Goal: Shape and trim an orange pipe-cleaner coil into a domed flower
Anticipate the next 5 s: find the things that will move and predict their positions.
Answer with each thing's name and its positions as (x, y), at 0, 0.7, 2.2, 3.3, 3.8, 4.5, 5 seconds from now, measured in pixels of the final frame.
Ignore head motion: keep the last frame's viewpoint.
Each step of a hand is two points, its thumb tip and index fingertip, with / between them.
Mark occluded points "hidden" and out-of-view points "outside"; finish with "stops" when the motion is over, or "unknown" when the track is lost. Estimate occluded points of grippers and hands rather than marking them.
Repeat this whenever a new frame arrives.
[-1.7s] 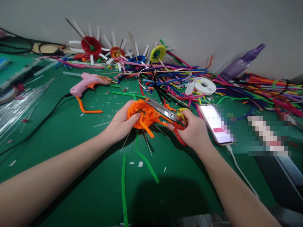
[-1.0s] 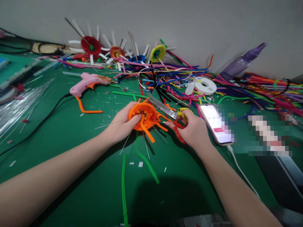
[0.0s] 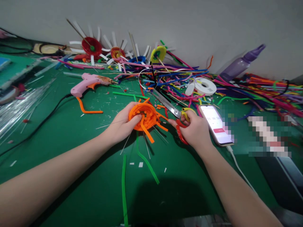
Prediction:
orange pipe-cleaner coil flower: (143, 117) (143, 117) (142, 116) (138, 113) stops
left hand: (142, 114)/(145, 109) (142, 114)/(145, 109) (142, 114)/(144, 108) (139, 109)/(141, 104) stops
right hand: (167, 119)/(185, 123) (168, 118)/(185, 123) (169, 116)/(187, 121) (180, 117)/(186, 114) (183, 115)/(187, 114) (180, 116)/(185, 116) (179, 117)/(185, 119)

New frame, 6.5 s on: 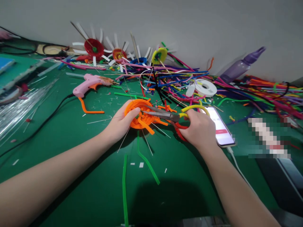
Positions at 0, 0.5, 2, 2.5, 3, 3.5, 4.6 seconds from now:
right hand: (177, 120)/(185, 120) (179, 125)/(184, 122) (168, 124)/(181, 126) (168, 123)/(181, 126) (170, 124)/(180, 125) (167, 124)/(180, 126) (175, 127)/(176, 118)

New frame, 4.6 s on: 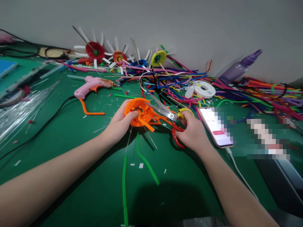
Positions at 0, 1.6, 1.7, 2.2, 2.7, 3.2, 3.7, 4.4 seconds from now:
scissors with red and yellow handles: (172, 116) (196, 105) (195, 105) (197, 107) (199, 107) (167, 124) stops
left hand: (138, 111)/(140, 103) (139, 111)/(140, 105) (139, 111)/(140, 105) (139, 111)/(141, 105) (140, 112)/(142, 107) (144, 114)/(145, 110) stops
right hand: (174, 128)/(176, 119) (175, 116)/(178, 110) (174, 117)/(178, 110) (182, 112)/(185, 115) (184, 110)/(188, 117) (170, 129)/(173, 124) stops

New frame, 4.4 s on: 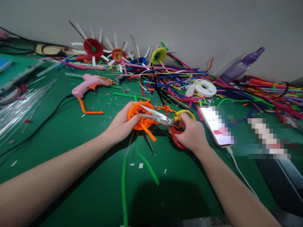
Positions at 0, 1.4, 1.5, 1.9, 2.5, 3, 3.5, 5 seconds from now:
orange pipe-cleaner coil flower: (142, 116) (141, 116) (141, 116) (141, 116) (141, 117) (142, 118) (141, 116) (135, 111)
scissors with red and yellow handles: (169, 122) (168, 122) (168, 122) (168, 122) (168, 122) (164, 125) (171, 120) (174, 117)
left hand: (142, 114)/(145, 107) (144, 112)/(145, 107) (144, 113)/(145, 107) (144, 112)/(145, 108) (146, 113)/(145, 111) (145, 116)/(146, 112) (142, 114)/(143, 109) (137, 110)/(136, 103)
right hand: (170, 128)/(174, 122) (170, 128)/(174, 123) (170, 129)/(174, 124) (170, 128)/(174, 124) (170, 129)/(173, 124) (166, 131)/(169, 125) (170, 128)/(176, 124) (178, 122)/(182, 119)

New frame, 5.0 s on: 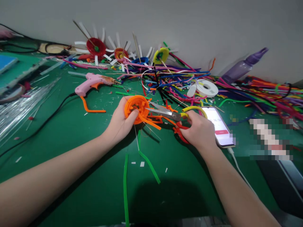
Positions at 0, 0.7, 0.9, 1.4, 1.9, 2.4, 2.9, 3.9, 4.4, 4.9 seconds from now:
orange pipe-cleaner coil flower: (137, 110) (140, 115) (140, 114) (139, 114) (140, 115) (141, 115) (140, 115) (141, 116) stops
scissors with red and yellow handles: (176, 117) (173, 117) (173, 117) (171, 118) (170, 118) (170, 119) (170, 121) stops
left hand: (139, 109)/(138, 102) (143, 109)/(146, 104) (142, 108)/(146, 104) (142, 106)/(145, 104) (142, 107)/(146, 106) (143, 108)/(146, 107) (143, 107)/(146, 107) (144, 108)/(147, 108) (146, 110)/(149, 109) (146, 109)/(149, 109)
right hand: (180, 122)/(183, 119) (181, 119)/(184, 118) (179, 119)/(183, 120) (180, 123)/(181, 119) (173, 124)/(180, 118) (170, 124)/(180, 122) (175, 129)/(180, 128) (166, 126)/(179, 126) (175, 127)/(179, 126) (173, 125)/(178, 126)

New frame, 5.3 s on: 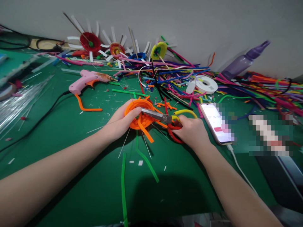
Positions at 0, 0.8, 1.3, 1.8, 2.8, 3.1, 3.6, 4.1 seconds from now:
scissors with red and yellow handles: (167, 119) (167, 120) (172, 116) (201, 103) (174, 105) (172, 106) stops
left hand: (143, 106)/(146, 106) (140, 103)/(145, 107) (134, 98)/(143, 102) (144, 109)/(144, 107) (143, 110)/(144, 107) (142, 112)/(143, 107) (142, 107)/(144, 107) (144, 107)/(144, 107)
right hand: (169, 124)/(178, 125) (165, 124)/(177, 127) (165, 122)/(183, 126) (186, 107)/(193, 116) (176, 117)/(180, 112) (175, 117)/(179, 111) stops

